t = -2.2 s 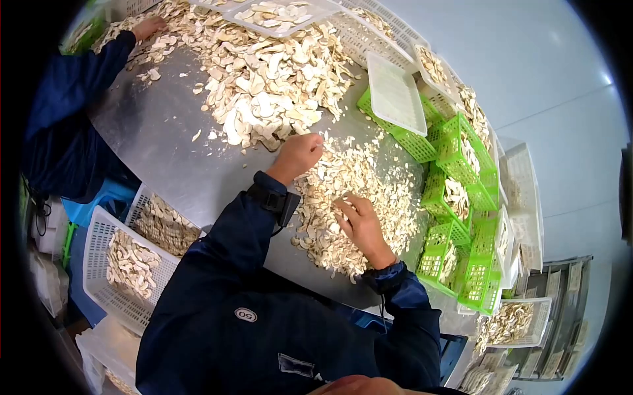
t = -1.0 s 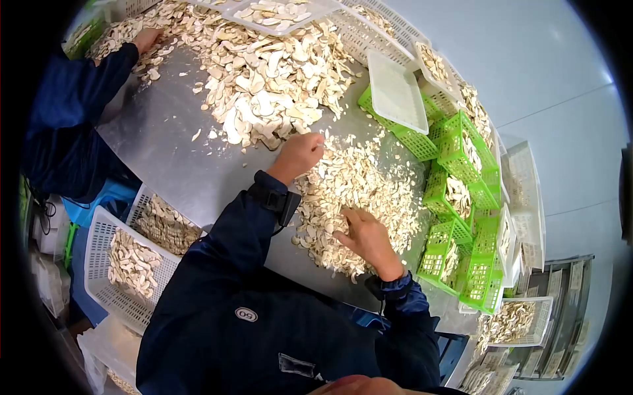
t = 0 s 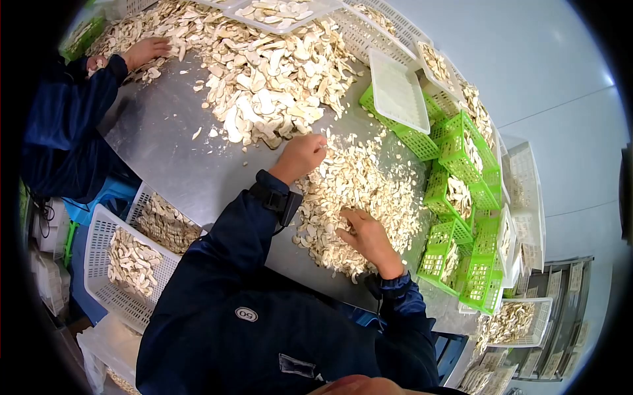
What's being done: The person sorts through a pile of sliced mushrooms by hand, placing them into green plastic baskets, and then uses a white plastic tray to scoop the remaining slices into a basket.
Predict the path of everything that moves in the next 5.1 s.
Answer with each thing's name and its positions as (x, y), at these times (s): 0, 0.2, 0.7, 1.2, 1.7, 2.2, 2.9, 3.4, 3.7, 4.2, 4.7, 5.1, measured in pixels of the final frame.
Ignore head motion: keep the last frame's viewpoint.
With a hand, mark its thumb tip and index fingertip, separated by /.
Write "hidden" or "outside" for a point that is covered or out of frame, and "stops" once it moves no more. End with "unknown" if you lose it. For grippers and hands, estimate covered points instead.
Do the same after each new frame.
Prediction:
right hand: (341, 231)/(344, 215) (340, 231)/(344, 215) (340, 230)/(343, 216) (340, 230)/(343, 214) (340, 228)/(343, 213) (346, 221)/(346, 208) (359, 205)/(358, 194) (361, 203)/(357, 193) (367, 202)/(364, 188) (367, 202)/(367, 189) (366, 200)/(365, 190) (364, 200)/(358, 194)

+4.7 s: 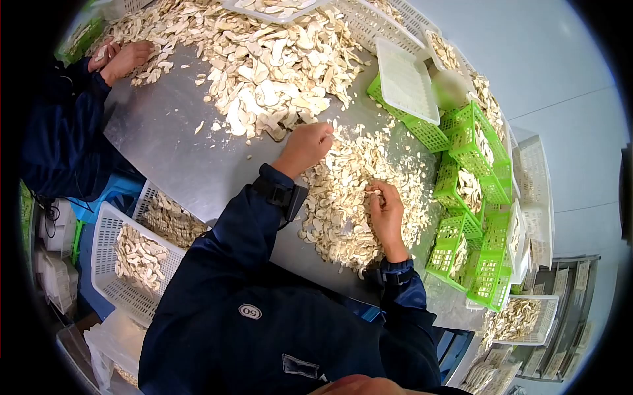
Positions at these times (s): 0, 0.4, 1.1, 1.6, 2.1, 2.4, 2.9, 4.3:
left hand: (331, 137)/(330, 131) (334, 145)/(333, 145) stops
right hand: (374, 194)/(373, 183) (372, 193)/(366, 187) (384, 190)/(376, 182) (371, 192)/(368, 183) (381, 192)/(380, 184) (378, 208)/(380, 195) (378, 207)/(378, 196) (359, 227)/(363, 205)

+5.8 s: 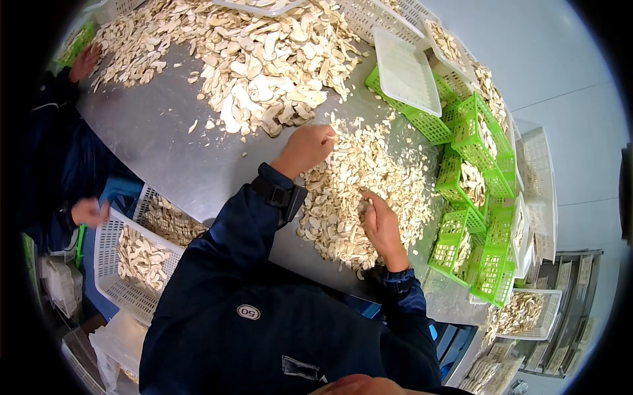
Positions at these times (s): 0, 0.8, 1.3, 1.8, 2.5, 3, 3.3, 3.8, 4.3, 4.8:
right hand: (370, 205)/(366, 198) (396, 207)/(390, 193) (353, 250)/(352, 228) (379, 197)/(376, 190) (362, 216)/(361, 202) (390, 195)/(391, 188) (388, 198)/(386, 189) (389, 196)/(387, 185) (391, 199)/(390, 184) (396, 200)/(387, 189)

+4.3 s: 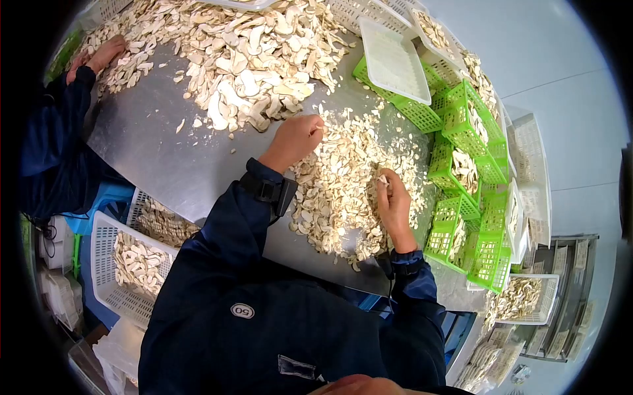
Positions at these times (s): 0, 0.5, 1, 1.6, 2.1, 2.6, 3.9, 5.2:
pile of small mushroom slices: (352, 185) (352, 185) (352, 185) (353, 185) (372, 196) (388, 204) stops
left hand: (321, 130)/(320, 124) (320, 130)/(320, 130) (322, 130)/(321, 128) (322, 131)/(321, 128) (334, 138)/(332, 134) (390, 217)/(407, 202) (408, 215)/(410, 210) (393, 224)/(397, 215)
right hand: (384, 188)/(381, 174) (388, 189)/(379, 179) (392, 190)/(382, 177) (386, 209)/(397, 193) (395, 211)/(397, 202) (431, 199)/(427, 192) (439, 206)/(438, 201) (432, 204)/(432, 199)

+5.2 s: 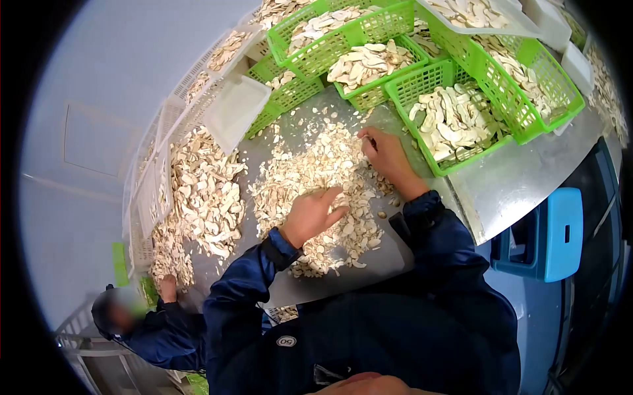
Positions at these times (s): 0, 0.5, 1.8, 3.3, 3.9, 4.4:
left hand: (343, 206)/(339, 195) (327, 190)/(325, 190) (313, 197)/(309, 190) (313, 198)/(314, 190) (323, 187)/(325, 181) (301, 196)/(300, 193)

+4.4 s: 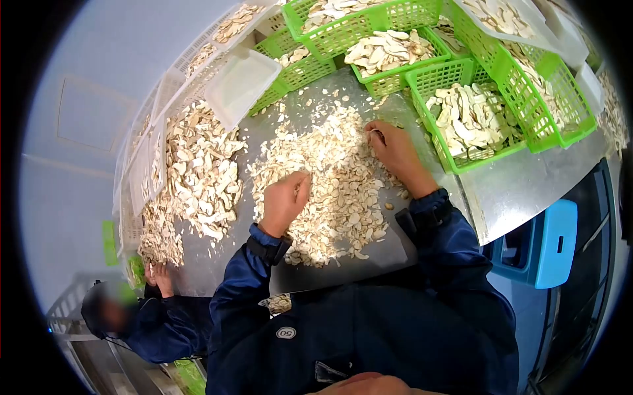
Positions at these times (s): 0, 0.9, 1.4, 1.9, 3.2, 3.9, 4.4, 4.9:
left hand: (307, 180)/(305, 178) (284, 190)/(288, 175) (269, 200)/(257, 188) (266, 203)/(255, 193) (297, 196)/(295, 191) (300, 191)/(296, 185) (305, 191)/(298, 182) (306, 191)/(302, 186)
right hand: (372, 135)/(369, 128) (370, 136)/(367, 131) (368, 139)/(367, 133) (368, 140)/(367, 134) (367, 141)/(365, 135) (365, 143)/(364, 136) (359, 148)/(359, 141) (357, 152)/(355, 146)

